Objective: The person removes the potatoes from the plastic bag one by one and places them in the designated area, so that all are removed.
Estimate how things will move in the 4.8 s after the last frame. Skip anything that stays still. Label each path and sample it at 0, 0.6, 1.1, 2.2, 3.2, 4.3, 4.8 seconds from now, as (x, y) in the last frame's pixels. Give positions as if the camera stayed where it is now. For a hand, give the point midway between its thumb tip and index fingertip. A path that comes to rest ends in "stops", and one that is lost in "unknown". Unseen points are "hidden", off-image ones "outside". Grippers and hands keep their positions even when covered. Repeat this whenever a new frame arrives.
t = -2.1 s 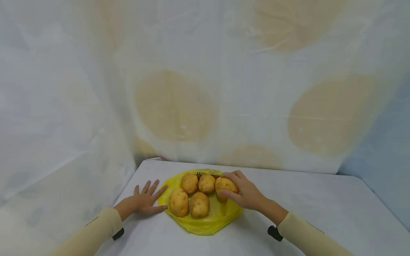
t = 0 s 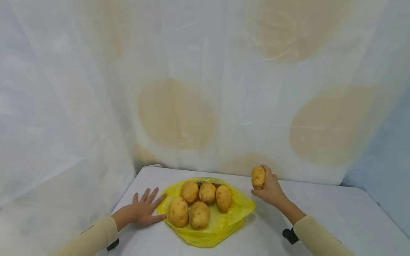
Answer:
yellow-brown potato: (258, 177) (260, 180) (259, 182) (258, 184) (254, 187) stops
right hand: (257, 179) (259, 182) (257, 184) (254, 183) (255, 188) stops

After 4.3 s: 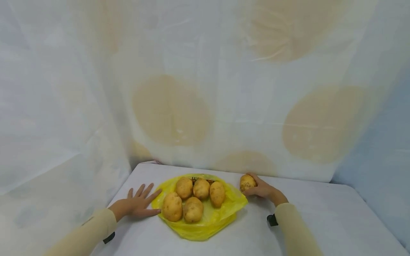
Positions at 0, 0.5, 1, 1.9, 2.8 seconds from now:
right hand: (245, 183) (245, 183) (246, 183) (246, 184) (255, 174)

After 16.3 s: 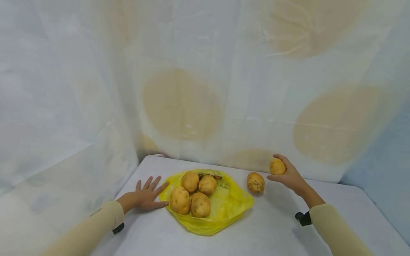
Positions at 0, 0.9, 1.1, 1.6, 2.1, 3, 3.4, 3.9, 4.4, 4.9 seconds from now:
smooth yellow potato: (277, 167) (280, 174) (279, 176) (277, 180) (274, 180) (271, 182) (272, 183) (272, 182) (273, 184) (273, 186)
right hand: (271, 165) (273, 173) (275, 176) (274, 181) (271, 181) (269, 184) (270, 184) (269, 184) (270, 182) (287, 167)

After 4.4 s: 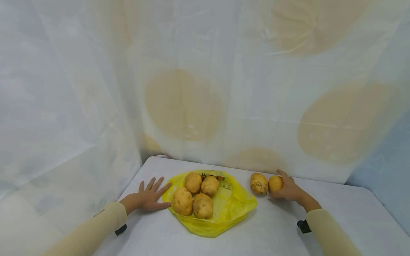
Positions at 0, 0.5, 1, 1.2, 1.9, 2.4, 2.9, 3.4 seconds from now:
right hand: (274, 183) (292, 167) (292, 170) (294, 170) (287, 171) (281, 169) (275, 170) unknown

